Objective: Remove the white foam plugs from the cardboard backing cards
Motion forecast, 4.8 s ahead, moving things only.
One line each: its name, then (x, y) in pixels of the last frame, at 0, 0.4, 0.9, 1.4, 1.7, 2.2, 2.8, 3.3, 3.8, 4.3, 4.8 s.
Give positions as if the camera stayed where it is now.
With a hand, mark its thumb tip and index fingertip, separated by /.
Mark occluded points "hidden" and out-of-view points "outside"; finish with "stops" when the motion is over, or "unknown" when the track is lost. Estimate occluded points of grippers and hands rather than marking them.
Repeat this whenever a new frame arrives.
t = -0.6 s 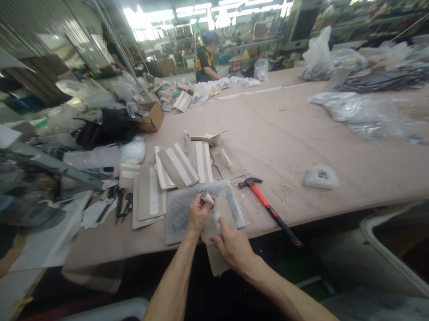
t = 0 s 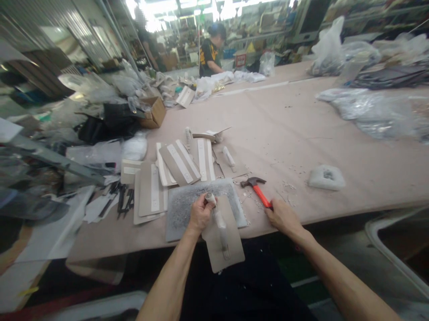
red and black claw hammer: (267, 204) (252, 199) (240, 210) (255, 196) (265, 208) (265, 208) (261, 204) (260, 208) (301, 151) (266, 202) (274, 201)
metal punch wrapped in white tape: (210, 199) (214, 199) (214, 203) (213, 202) (205, 197) (208, 195) (213, 196) (217, 199) (218, 199) (218, 202) (200, 195)
left hand: (215, 202)/(214, 197) (215, 205)/(218, 203) (216, 206)/(219, 203) (216, 207)/(218, 202) (210, 196)/(207, 194) (216, 196)/(213, 192) (218, 199)/(217, 196) (219, 203)/(221, 200) (220, 204)/(223, 201) (220, 204)/(222, 201) (206, 196)/(205, 193)
right hand: (267, 208)/(268, 208) (247, 206)/(252, 212) (245, 206)/(248, 212) (256, 207)/(254, 199) (221, 234)/(218, 233) (224, 225)/(225, 213) (259, 209)/(264, 206) (255, 211)/(256, 213) (267, 186)/(268, 195) (266, 204)/(268, 210) (227, 230)/(223, 219)

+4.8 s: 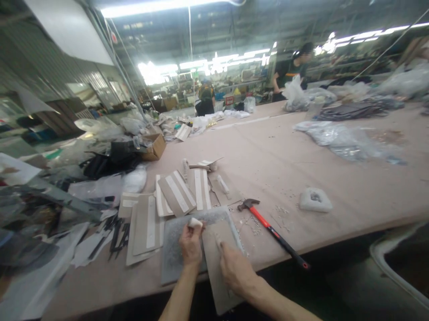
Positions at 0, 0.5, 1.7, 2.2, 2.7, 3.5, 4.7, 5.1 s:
red and black claw hammer: (271, 230) (271, 230) (271, 230) (271, 230) (271, 230) (249, 236) (264, 227) (264, 227)
metal punch wrapped in white tape: (195, 224) hidden (203, 222) (212, 226) (213, 225) (217, 230) (202, 217) (197, 222)
beige card with wrapped handle: (224, 187) (224, 187) (224, 256) (224, 266) (226, 266) (226, 266) (227, 272) (221, 264)
right hand: (224, 262)/(220, 249) (191, 225)/(189, 215) (228, 273)/(222, 250) (229, 271)/(222, 255) (251, 236)/(251, 226) (253, 240)/(259, 246) (219, 261)/(215, 259) (218, 253)/(220, 247)

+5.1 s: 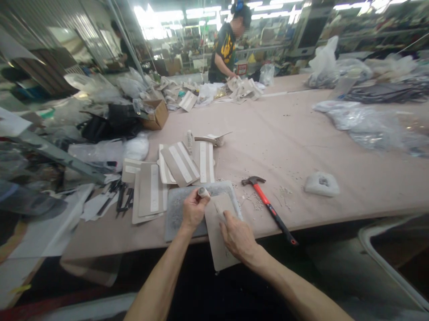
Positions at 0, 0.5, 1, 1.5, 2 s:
red and black claw hammer: (268, 205) (268, 205) (263, 203) (253, 182) (252, 203)
metal punch wrapped in white tape: (203, 193) (211, 196) (214, 198) (216, 201) (216, 201)
left hand: (209, 194)/(207, 191) (216, 199)/(215, 197) (217, 203)/(218, 201) (217, 205)/(220, 204) (217, 207)/(220, 205)
right hand: (222, 223)/(223, 218) (246, 204)/(251, 199) (259, 204)/(260, 204) (254, 192)/(259, 199) (253, 209)/(256, 213)

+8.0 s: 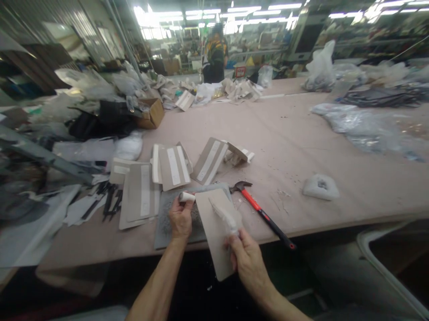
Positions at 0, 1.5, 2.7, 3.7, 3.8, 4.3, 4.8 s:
metal punch wrapped in white tape: (186, 197) (209, 201) (213, 205) (206, 185) (199, 187) (205, 199) (206, 203)
beige card with wrapped handle: (220, 232) (221, 238) (221, 238) (211, 244) (217, 238) (220, 242) (216, 242)
left hand: (194, 197)/(190, 193) (212, 206)/(214, 203) (215, 209)/(217, 204) (214, 187)/(213, 186) (206, 188)/(203, 188) (211, 203)/(210, 201) (211, 206)/(210, 204)
right hand: (232, 229)/(230, 243) (250, 218)/(251, 219) (257, 211)/(256, 208) (221, 235)/(215, 232) (228, 226)/(225, 223) (209, 229)/(215, 215) (234, 213)/(237, 205)

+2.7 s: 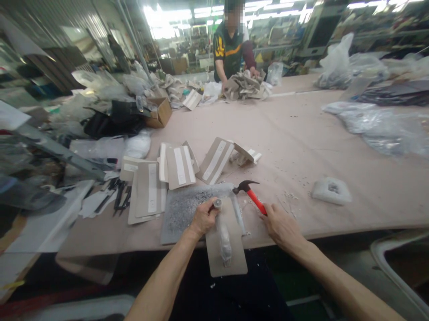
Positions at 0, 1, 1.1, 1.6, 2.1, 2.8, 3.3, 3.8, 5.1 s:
red and black claw hammer: (261, 208) (268, 215) (268, 215) (268, 215) (268, 215) (256, 202) (252, 196) (255, 203) (258, 203)
metal punch wrapped in white tape: (217, 204) (211, 185) (204, 186) (210, 199) (210, 202) (215, 203) (215, 205) (215, 205) (196, 209)
beige card with wrapped handle: (225, 237) (215, 243) (221, 237) (224, 242) (220, 241) (220, 241) (220, 241) (220, 241) hidden
left hand: (219, 208)/(222, 204) (219, 187)/(218, 186) (211, 188)/(208, 188) (216, 203)/(215, 200) (215, 205)/(215, 203) (215, 210)/(218, 207) (216, 210)/(220, 208) (216, 211)/(220, 208) (201, 210)/(198, 206)
right hand: (262, 213)/(262, 209) (225, 235)/(219, 231) (232, 226)/(230, 223) (213, 229)/(219, 214) (239, 213)/(242, 206) (252, 211)/(255, 217) (253, 208)/(254, 213) (254, 211)/(252, 206) (235, 165)/(233, 164)

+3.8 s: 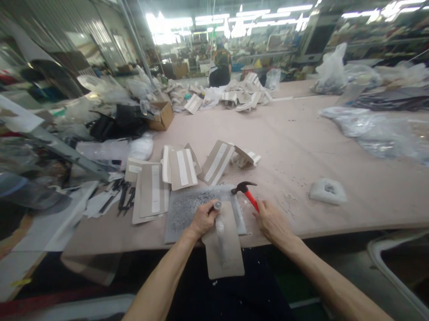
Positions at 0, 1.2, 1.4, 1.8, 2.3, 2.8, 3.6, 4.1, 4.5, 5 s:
red and black claw hammer: (255, 204) (259, 204) (259, 204) (259, 204) (259, 204) (258, 206) (258, 205) (289, 170) (255, 206) (270, 209)
metal punch wrapped in white tape: (217, 206) (199, 209) (199, 208) (197, 207) (209, 196) (216, 197) (221, 202) (221, 200) (220, 202) (215, 196)
beige card with wrapped handle: (246, 157) (246, 157) (247, 155) (247, 174) (225, 232) stops
left hand: (218, 211)/(222, 208) (204, 210)/(201, 207) (204, 209)/(201, 207) (203, 209)/(199, 205) (213, 199)/(212, 195) (221, 201)/(220, 199) (221, 206)/(225, 204) (222, 206)/(225, 203) (221, 206)/(226, 205) (220, 199)/(218, 197)
right hand: (254, 212)/(253, 207) (236, 168)/(234, 166) (235, 162)/(234, 159) (243, 167)/(240, 162) (218, 214)/(214, 211) (254, 215)/(257, 206) (253, 208)/(257, 214) (262, 197)/(265, 205) (257, 212)/(260, 218) (224, 240)/(220, 239)

